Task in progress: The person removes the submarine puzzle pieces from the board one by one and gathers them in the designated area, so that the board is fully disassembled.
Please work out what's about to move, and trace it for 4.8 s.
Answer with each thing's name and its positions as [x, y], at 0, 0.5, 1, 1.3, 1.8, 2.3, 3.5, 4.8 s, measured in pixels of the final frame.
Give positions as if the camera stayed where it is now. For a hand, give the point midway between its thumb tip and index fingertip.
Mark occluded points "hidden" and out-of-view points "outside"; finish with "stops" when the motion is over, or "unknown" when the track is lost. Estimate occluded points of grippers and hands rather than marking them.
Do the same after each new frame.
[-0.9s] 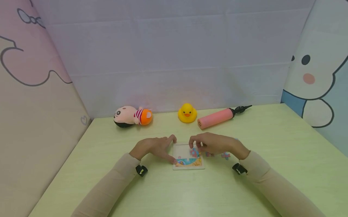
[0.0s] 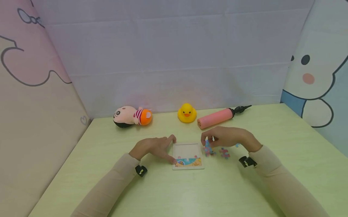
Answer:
blue and pink puzzle piece: [208, 149] [214, 149] [222, 147] [227, 147] [233, 149] [236, 151] stops
right hand: [207, 146] [214, 145] [220, 146] [226, 145] [232, 145] [236, 148] [235, 144] [223, 142]

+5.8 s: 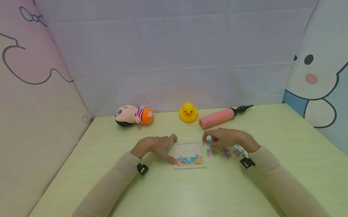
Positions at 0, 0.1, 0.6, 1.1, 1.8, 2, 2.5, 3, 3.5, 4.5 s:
blue and orange corner puzzle piece: [181, 162] [181, 162] [181, 162] [181, 162] [181, 162] [181, 162] [181, 162] [182, 162] [182, 161] [193, 158]
right hand: [207, 145] [205, 147] [198, 153] [193, 156] [186, 159] [185, 160] [185, 160] [185, 160] [182, 158] [192, 154]

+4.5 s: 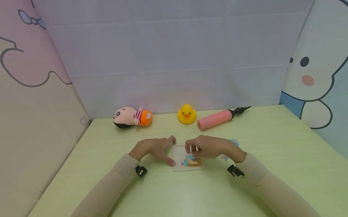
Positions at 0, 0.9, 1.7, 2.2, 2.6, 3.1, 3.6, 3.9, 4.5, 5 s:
blue and orange corner puzzle piece: [191, 160] [204, 162] [211, 166] stops
right hand: [191, 155] [205, 156] [211, 160] [211, 161] [209, 161] [202, 158] [197, 160] [194, 161] [191, 162] [189, 164]

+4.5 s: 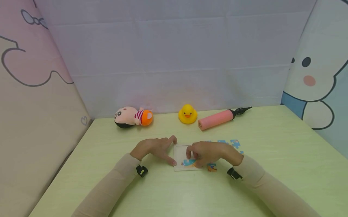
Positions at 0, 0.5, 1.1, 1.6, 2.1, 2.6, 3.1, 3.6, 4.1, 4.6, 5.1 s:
blue edge puzzle piece: [189, 163] [189, 163] [188, 163] [188, 163] [188, 162] [187, 162] [194, 160] [202, 162] [209, 165] stops
right hand: [192, 162] [190, 164] [188, 166] [188, 165] [187, 164] [187, 159] [192, 158] [199, 159] [206, 162] stops

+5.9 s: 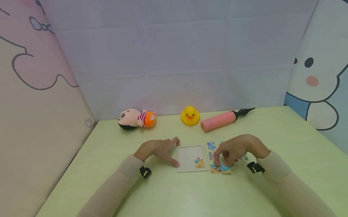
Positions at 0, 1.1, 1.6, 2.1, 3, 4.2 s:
right hand: [224, 165] [228, 164] [211, 160] [200, 158] [197, 166] [199, 163]

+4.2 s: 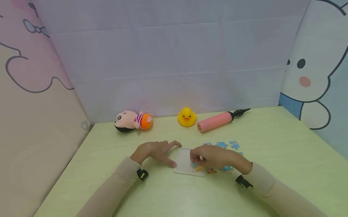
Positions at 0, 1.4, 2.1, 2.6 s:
yellow-orange corner puzzle piece: [199, 168] [243, 168] stops
right hand: [195, 164] [238, 164] stops

